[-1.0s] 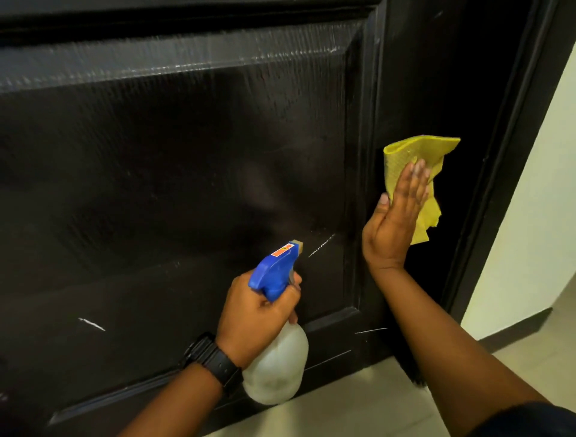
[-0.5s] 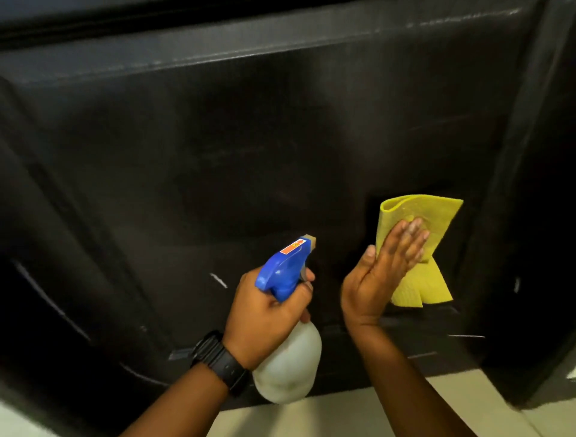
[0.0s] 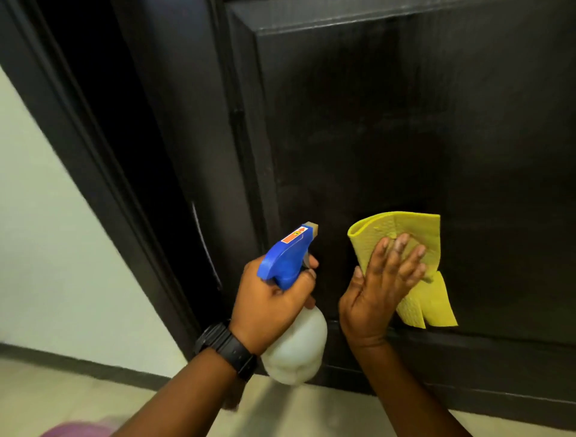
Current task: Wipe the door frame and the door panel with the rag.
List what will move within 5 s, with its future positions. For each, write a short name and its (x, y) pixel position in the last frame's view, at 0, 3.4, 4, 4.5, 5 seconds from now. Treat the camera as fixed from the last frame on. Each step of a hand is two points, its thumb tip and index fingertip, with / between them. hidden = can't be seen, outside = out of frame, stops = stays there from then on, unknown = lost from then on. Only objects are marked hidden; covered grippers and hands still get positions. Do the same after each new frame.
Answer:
white spray bottle with blue trigger head: (294, 320) outside outside outside outside
yellow cleaning rag: (405, 261) (327, 355) (494, 371) outside outside
left hand: (314, 268)/(324, 256) (297, 387)/(294, 390) (411, 406)/(409, 399) (503, 423)/(501, 420) (541, 436)/(545, 432)
right hand: (361, 262)/(392, 231) (336, 370)/(310, 351) (515, 388)/(467, 368) outside/(547, 377) outside

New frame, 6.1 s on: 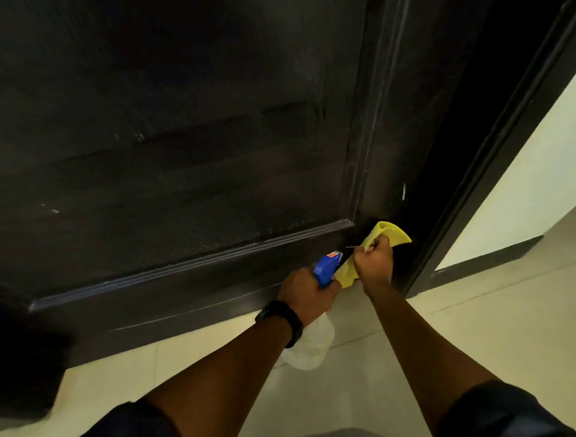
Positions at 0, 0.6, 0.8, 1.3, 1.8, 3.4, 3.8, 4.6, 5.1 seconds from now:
white spray bottle with blue trigger head: (313, 320) (242, 335) (204, 344) (60, 393) outside outside outside (350, 147) (362, 238)
yellow cleaning rag: (369, 248) (323, 270) (290, 284) (177, 320) (99, 333) (126, 243) (86, 182) (432, 232) (406, 226)
left hand: (335, 282)/(329, 288) (257, 297)/(256, 295) (220, 306)/(218, 303) (72, 346)/(82, 343) outside outside outside (370, 75)/(385, 52) (386, 192)/(382, 197)
right hand: (356, 248)/(367, 245) (297, 282)/(301, 277) (264, 293)/(269, 288) (146, 329)/(156, 326) (80, 327)/(78, 337) (158, 228)/(131, 230) (96, 150)/(78, 160) (458, 211)/(442, 214) (402, 228)/(382, 232)

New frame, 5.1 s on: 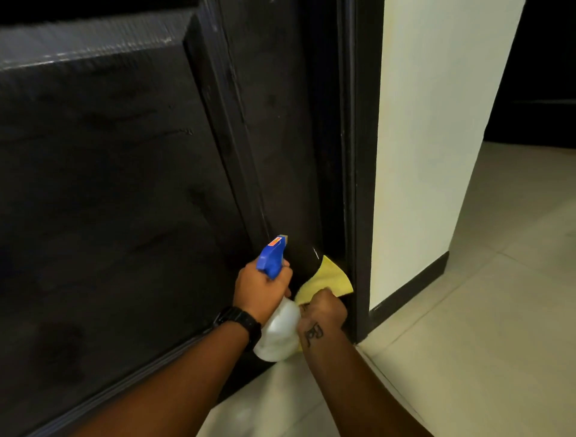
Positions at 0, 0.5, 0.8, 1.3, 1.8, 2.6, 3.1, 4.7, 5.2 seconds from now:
white spray bottle with blue trigger head: (277, 311) (277, 308) (270, 312) (241, 267) (92, 151) hidden hidden hidden hidden
yellow cleaning rag: (324, 283) (311, 273) (310, 274) (295, 232) outside outside hidden hidden hidden
left hand: (287, 266)/(286, 270) (295, 266)/(288, 276) (293, 270)/(287, 279) (261, 212)/(260, 225) (104, 68)/(109, 88) unknown
right hand: (320, 286)/(307, 293) (322, 255)/(310, 259) (314, 258)/(309, 258) (308, 209)/(301, 213) outside unknown

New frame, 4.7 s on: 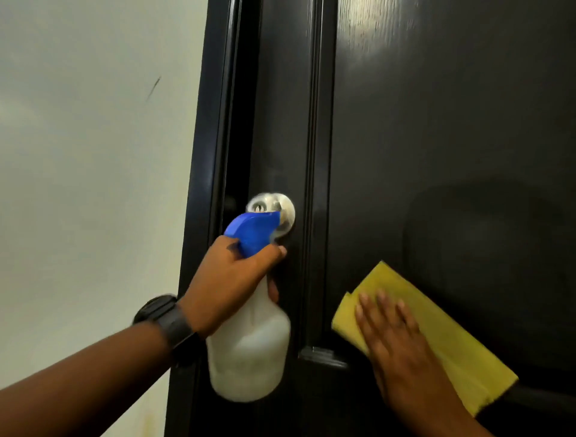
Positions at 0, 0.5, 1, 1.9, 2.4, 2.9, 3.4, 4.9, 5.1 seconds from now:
white spray bottle with blue trigger head: (252, 320) (314, 109) outside outside outside outside outside outside outside
yellow cleaning rag: (423, 338) outside outside outside outside outside outside outside outside

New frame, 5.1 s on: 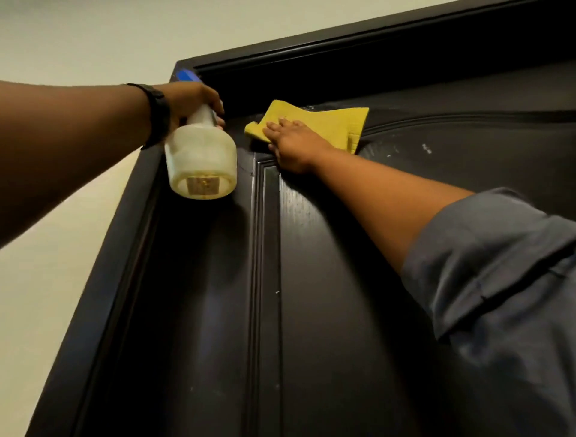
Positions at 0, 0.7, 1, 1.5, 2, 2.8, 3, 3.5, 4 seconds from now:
white spray bottle with blue trigger head: (200, 144) (411, 173) (456, 192) (537, 282) outside outside outside outside hidden
yellow cleaning rag: (315, 128) outside outside outside outside outside outside outside outside
left hand: (221, 113)/(222, 112) (427, 135)/(426, 137) (478, 148)/(473, 149) (557, 209)/(565, 222) outside (485, 400)/(476, 430) (421, 418)/outside outside outside
right hand: (272, 145)/(266, 125) (570, 122)/(573, 98) outside outside outside (554, 369)/(541, 316) (478, 433)/(463, 366) outside unknown

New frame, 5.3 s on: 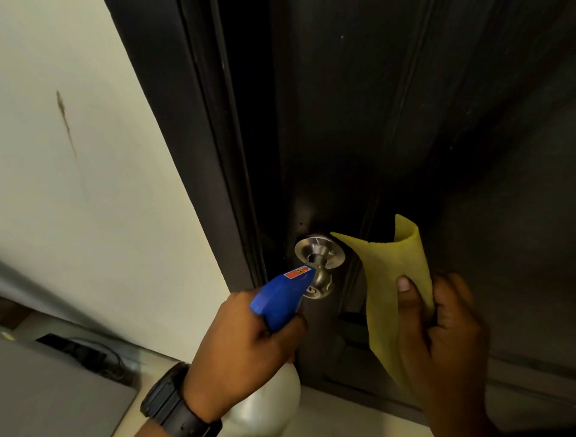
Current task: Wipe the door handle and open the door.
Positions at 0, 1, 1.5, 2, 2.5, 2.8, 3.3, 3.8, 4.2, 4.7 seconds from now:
white spray bottle with blue trigger head: (267, 369) (264, 361) (248, 373) (236, 386) (248, 391) (249, 372) (260, 351) (284, 334) (283, 369) (277, 383)
yellow cleaning rag: (393, 290) (389, 291) (320, 261) (342, 263) (346, 271) (328, 272) (330, 360) (320, 298) (333, 331) (330, 321)
left hand: (299, 318)/(296, 316) (296, 303)/(291, 308) (280, 311)/(267, 325) (262, 328)/(261, 319) (272, 328)/(273, 328) (281, 305)/(273, 314) (286, 284)/(281, 279) (297, 269)/(291, 271) (310, 290)/(284, 300) (302, 303)/(290, 327)
right hand: (406, 282)/(402, 291) (404, 283)/(394, 286) (317, 296)/(316, 260) (280, 295)/(285, 280) (272, 298)/(289, 282) (292, 294)/(287, 271) (347, 331)/(333, 328) (343, 267)/(303, 260) (341, 290)/(316, 283) (343, 275)/(321, 270)

